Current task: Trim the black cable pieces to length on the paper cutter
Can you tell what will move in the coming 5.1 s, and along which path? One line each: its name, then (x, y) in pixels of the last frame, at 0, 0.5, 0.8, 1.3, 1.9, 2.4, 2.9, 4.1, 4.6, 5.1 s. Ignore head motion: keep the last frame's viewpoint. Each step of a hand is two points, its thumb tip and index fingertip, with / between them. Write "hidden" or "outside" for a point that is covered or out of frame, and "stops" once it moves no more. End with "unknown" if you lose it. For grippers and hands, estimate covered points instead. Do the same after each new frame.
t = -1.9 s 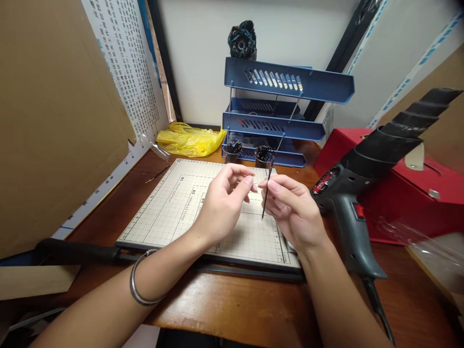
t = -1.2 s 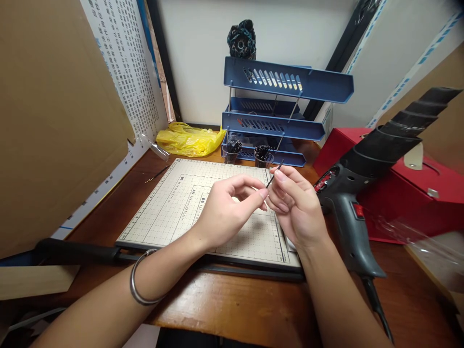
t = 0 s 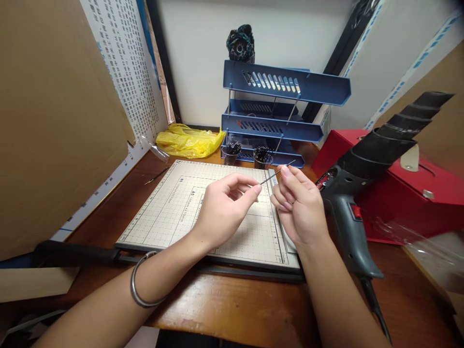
clear plastic cup of black cables: (231, 153) (231, 153) (231, 153) (231, 153) (231, 153) (231, 153) (231, 153) (252, 157) (256, 182) (244, 178)
left hand: (263, 188)/(261, 188) (259, 184)/(259, 182) (262, 178)/(260, 179) (258, 135)/(259, 137) (260, 149)/(262, 149) (265, 151)/(267, 151) (249, 126)/(242, 131) (265, 170)/(249, 145) (258, 199)/(266, 157) (251, 200)/(246, 148)
right hand: (278, 168)/(279, 173) (300, 165)/(292, 180) (288, 173)/(286, 188) (291, 167)/(291, 187) (288, 166)/(286, 186) (289, 164)/(284, 183) (288, 165)/(281, 182) (287, 164)/(279, 182) (293, 164)/(290, 178) (281, 114)/(273, 136)

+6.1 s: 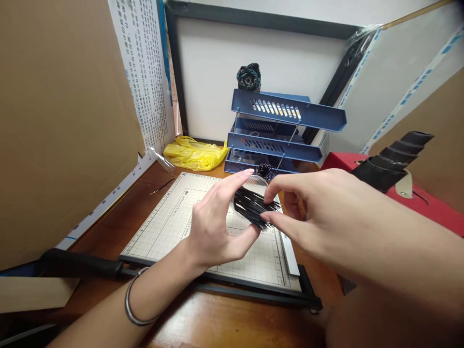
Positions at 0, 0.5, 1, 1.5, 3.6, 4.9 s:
clear plastic cup of black cables: (249, 202) (254, 209) (255, 207) (251, 201) (225, 176) (233, 181)
small bunch of black cable pieces: hidden hidden hidden (260, 198) (263, 185) (253, 212)
left hand: (256, 219)/(255, 174) (258, 224)/(262, 183) (258, 220)/(264, 182) (256, 217)/(258, 178) (232, 192)/(225, 155) (236, 195)/(234, 161)
right hand: (272, 210)/(272, 214) (279, 218)/(289, 228) (279, 211)/(285, 220) (275, 197)/(284, 215) (282, 180)/(287, 193) (273, 214)/(270, 215)

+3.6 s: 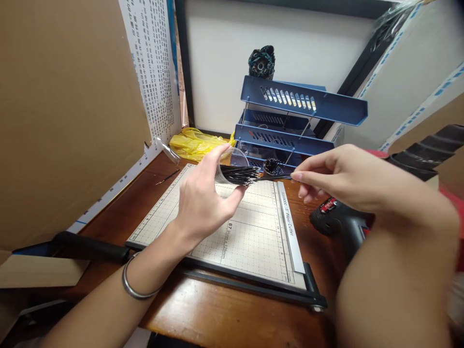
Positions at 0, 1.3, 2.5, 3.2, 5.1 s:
clear plastic cup of black cables: (232, 168) (240, 174) (241, 175) (240, 174) (239, 171)
small bunch of black cable pieces: (274, 178) (259, 206) (257, 208) (247, 214) (257, 206)
left hand: (238, 185)/(233, 146) (242, 188)/(242, 152) (248, 191)/(244, 153) (249, 190)/(241, 153) (248, 189)/(239, 148)
right hand: (293, 174)/(296, 189) (280, 209)/(276, 211) (271, 218)/(270, 217) (260, 220)/(261, 219) unknown

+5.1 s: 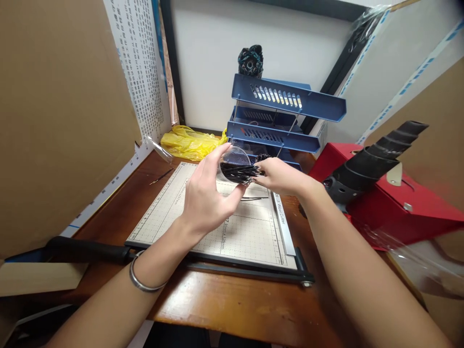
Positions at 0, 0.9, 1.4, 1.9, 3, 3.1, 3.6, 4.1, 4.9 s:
clear plastic cup of black cables: (235, 167) (254, 199) (256, 200) (255, 195) (249, 180) (250, 180) (252, 182) stops
single black cable piece: hidden (285, 182) (298, 179) (281, 185) (279, 175) (276, 176) (266, 172) (263, 172) (258, 169)
left hand: (244, 184)/(235, 146) (251, 212)/(278, 172) (251, 211)/(281, 168) (255, 207)/(274, 159) (245, 199)/(255, 151) (246, 201)/(256, 154) (247, 202)/(256, 155) (247, 203)/(256, 155) (248, 201)/(259, 156)

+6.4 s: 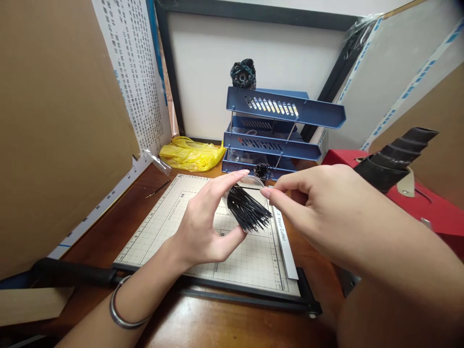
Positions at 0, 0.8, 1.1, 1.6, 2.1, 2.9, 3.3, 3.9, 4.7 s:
clear plastic cup of black cables: (244, 202) (246, 203) (237, 192) (240, 196) (237, 193) (240, 196) (235, 191) (238, 194) (219, 179)
small bunch of black cable pieces: hidden hidden hidden (250, 192) (247, 188) (249, 191) (250, 189) (249, 188) (265, 183)
left hand: (243, 222)/(251, 175) (242, 222)/(250, 176) (240, 215)/(236, 167) (241, 215)/(240, 171) (240, 212)/(237, 169) (240, 216)/(243, 170) (239, 210)/(237, 167) (240, 212)/(240, 169) (232, 192)/(214, 156)
right hand: (271, 191)/(281, 215) (253, 189)/(277, 217) (268, 195)/(286, 221) (265, 203)/(289, 228) (266, 199)/(279, 219) (265, 202)/(290, 225) (269, 199)/(294, 222) (266, 196)/(282, 212) (280, 190)/(287, 199)

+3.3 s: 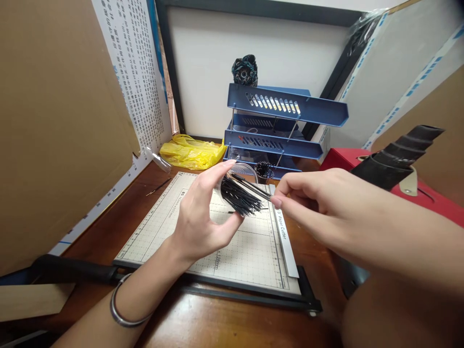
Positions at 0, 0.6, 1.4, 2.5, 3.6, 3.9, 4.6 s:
clear plastic cup of black cables: (236, 189) (239, 192) (220, 177) (232, 160) (244, 174) (244, 174) (245, 170)
small bunch of black cable pieces: (252, 188) (250, 186) (266, 181) (251, 205) stops
left hand: (240, 208)/(239, 165) (241, 210)/(241, 167) (233, 190)/(215, 154) (242, 163)/(230, 149) (242, 202)/(242, 191) (242, 210)/(242, 201) (250, 175)/(247, 169)
right hand: (271, 197)/(296, 220) (268, 194)/(283, 210) (281, 189)/(288, 197) (267, 195)/(266, 198) (266, 198)/(261, 199) (266, 207)/(261, 201) (275, 200)/(272, 204)

